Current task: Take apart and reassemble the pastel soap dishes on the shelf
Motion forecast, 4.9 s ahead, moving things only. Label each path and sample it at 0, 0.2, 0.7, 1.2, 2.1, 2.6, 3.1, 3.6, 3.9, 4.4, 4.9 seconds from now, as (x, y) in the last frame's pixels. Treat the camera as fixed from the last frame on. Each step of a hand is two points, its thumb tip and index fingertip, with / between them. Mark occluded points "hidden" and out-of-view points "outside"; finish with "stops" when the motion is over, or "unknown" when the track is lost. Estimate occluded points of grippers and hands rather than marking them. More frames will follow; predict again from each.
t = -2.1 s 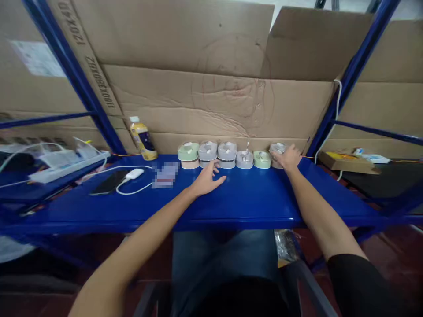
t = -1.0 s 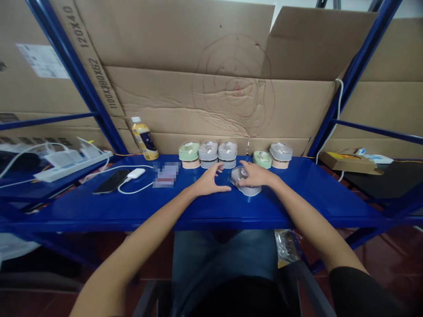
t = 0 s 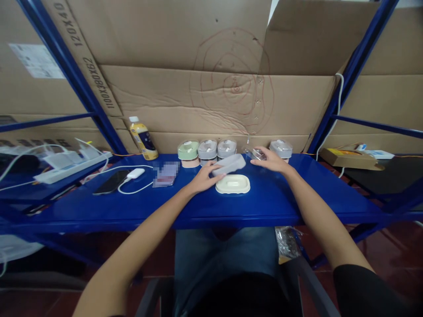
gray soap dish with clear lid: (229, 165) (219, 155) (234, 181) (233, 180) (232, 181) (248, 176) (244, 157) stops
gray soap dish with clear lid: (227, 148) (227, 148) (227, 148) (227, 148) (227, 148) (227, 148) (227, 148) (227, 149) (231, 164) (231, 180) (232, 179)
left hand: (225, 175)/(225, 169) (219, 166)/(218, 160) (230, 194)/(231, 166) (229, 195)/(229, 165) (228, 195)/(228, 165) (223, 180)/(222, 164) (223, 179)/(222, 166) (221, 176)/(219, 164) (221, 172)/(216, 157) (230, 190)/(225, 162) (231, 192)/(224, 159)
right hand: (251, 161)/(253, 149) (252, 157)/(253, 149) (241, 182)/(234, 160) (234, 192)/(225, 170) (232, 192)/(225, 170) (256, 189)/(249, 169) (245, 162)/(248, 150) (230, 158)/(230, 142) (244, 175)/(235, 156) (249, 183)/(233, 171) (232, 182)/(228, 161)

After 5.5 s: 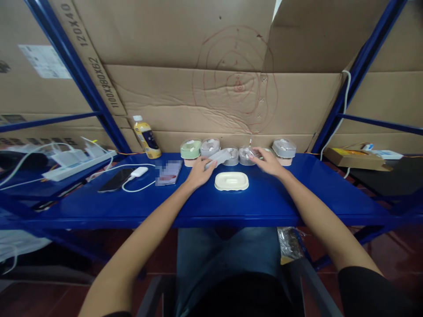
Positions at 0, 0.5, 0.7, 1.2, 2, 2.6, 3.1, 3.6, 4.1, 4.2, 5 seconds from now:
gray soap dish with clear lid: (219, 158) (234, 178) (234, 178) (234, 178) (263, 146) (264, 147) stops
gray soap dish with clear lid: (210, 147) (210, 147) (210, 147) (210, 147) (210, 147) (210, 147) (237, 164) (236, 177) (234, 166) (224, 155) (236, 179)
left hand: (216, 161)/(216, 164) (233, 186)/(234, 176) (234, 188)/(232, 168) (236, 191)/(228, 161) (227, 175)/(223, 160) (219, 161)/(219, 144) (231, 179)/(240, 165) (238, 194)/(235, 161) (230, 176)/(230, 169) (221, 165)/(220, 160) (234, 193)/(230, 165)
right hand: (249, 157)/(249, 151) (250, 153)/(250, 149) (244, 161)/(245, 151) (231, 190)/(225, 170) (257, 148)/(267, 140) (262, 143)/(270, 137) (240, 168)/(240, 150) (233, 191)/(229, 167) (251, 163)/(251, 154) (250, 163)/(250, 154) (237, 181)/(235, 161)

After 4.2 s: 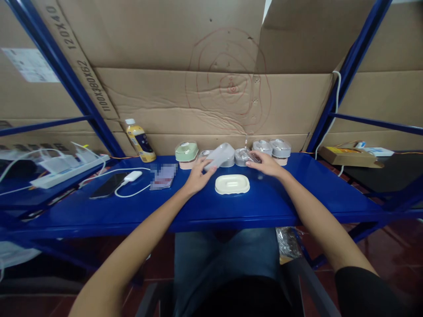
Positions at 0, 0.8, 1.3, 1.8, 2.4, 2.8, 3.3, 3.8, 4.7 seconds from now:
gray soap dish with clear lid: (219, 157) (231, 180) (229, 180) (230, 180) (231, 179) (241, 146) stops
gray soap dish with clear lid: (227, 160) (227, 160) (227, 160) (227, 160) (227, 160) (224, 158) (220, 169) (228, 179) (217, 155)
left hand: (216, 167)/(215, 162) (230, 194)/(225, 167) (229, 194)/(224, 166) (227, 195)/(222, 165) (224, 190)/(222, 167) (228, 167)/(230, 153) (234, 178)/(227, 166) (228, 193)/(233, 169) (215, 163)/(217, 161)
right hand: (245, 164)/(245, 155) (232, 183)/(230, 162) (232, 196)/(225, 167) (229, 189)/(223, 169) (236, 193)/(228, 168) (234, 150)/(245, 138) (231, 147)/(246, 138) (229, 194)/(224, 168) (248, 155)/(247, 151)

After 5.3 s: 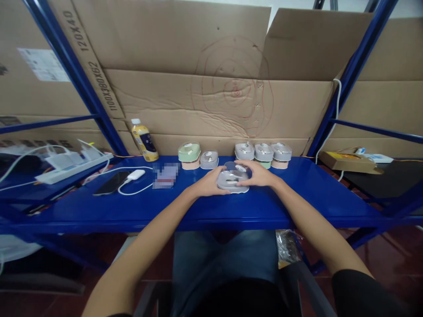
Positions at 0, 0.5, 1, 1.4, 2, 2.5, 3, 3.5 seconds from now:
gray soap dish with clear lid: (233, 180) (234, 179) (234, 178) (232, 177) (233, 180) (226, 173) (228, 159) (228, 159)
gray soap dish with clear lid: (209, 160) (209, 160) (209, 160) (209, 160) (209, 160) (209, 160) (210, 159) (215, 176)
left hand: (230, 194)/(230, 169) (235, 194)/(226, 161) (235, 192)/(227, 163) (233, 192)/(228, 165) (232, 195)/(229, 166) (224, 183)/(221, 172) (230, 167)/(224, 156) (221, 191)/(219, 176)
right hand: (237, 186)/(233, 162) (235, 193)/(226, 169) (235, 191)/(228, 167) (235, 188)/(228, 166) (235, 192)/(228, 169) (238, 175)/(238, 160) (244, 165)/(245, 162) (236, 173)/(237, 163)

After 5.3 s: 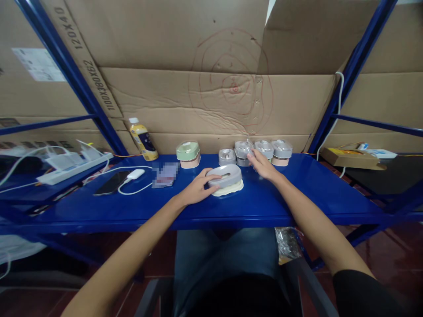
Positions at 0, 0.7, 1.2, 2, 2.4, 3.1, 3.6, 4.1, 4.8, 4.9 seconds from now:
gray soap dish with clear lid: (225, 176) (227, 182) (207, 177) (208, 158) stops
green soap dish with clear lid: (188, 151) (188, 151) (188, 151) (190, 148) (187, 148) (230, 180) (226, 177) (223, 171) (231, 181) (230, 181)
left hand: (219, 186)/(222, 178) (224, 196)/(219, 167) (212, 187)/(201, 170) (201, 152)/(193, 144) (195, 151)/(180, 143) (229, 194)/(228, 163) (223, 182)/(225, 179) (220, 177)/(222, 173) (228, 198)/(226, 165) (229, 199)/(226, 164)
right hand: (247, 156)/(245, 148) (228, 194)/(222, 170) (228, 175)/(231, 160) (233, 166)/(233, 162) (235, 166)/(235, 162) (232, 192)/(226, 164) (243, 164)/(244, 155) (247, 156)/(246, 155) (234, 190)/(228, 168) (233, 192)/(225, 171)

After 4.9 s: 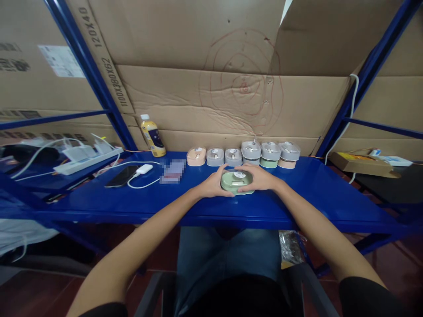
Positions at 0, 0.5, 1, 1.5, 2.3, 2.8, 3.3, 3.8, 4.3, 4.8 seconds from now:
green soap dish with clear lid: (237, 180) (236, 178) (229, 143) (234, 148) stops
peach soap dish with clear lid: (196, 157) (196, 157) (196, 157) (196, 157) (201, 171) (239, 179) (238, 178) (217, 166) (241, 180) (238, 179)
left hand: (234, 198)/(232, 163) (231, 192)/(230, 166) (233, 150)/(218, 141) (236, 143)/(224, 144) (212, 181)/(204, 171) (237, 196)/(234, 165) (233, 185)/(237, 179) (214, 170)/(213, 170) (237, 189)/(237, 174) (237, 194)/(227, 162)
right hand: (238, 192)/(231, 170) (241, 184)/(236, 163) (271, 143)/(263, 150) (270, 144)/(261, 149) (251, 157)/(252, 159) (237, 192)/(231, 170) (255, 160)/(255, 154) (255, 157)/(254, 158) (247, 171)/(246, 159) (239, 191)/(232, 168)

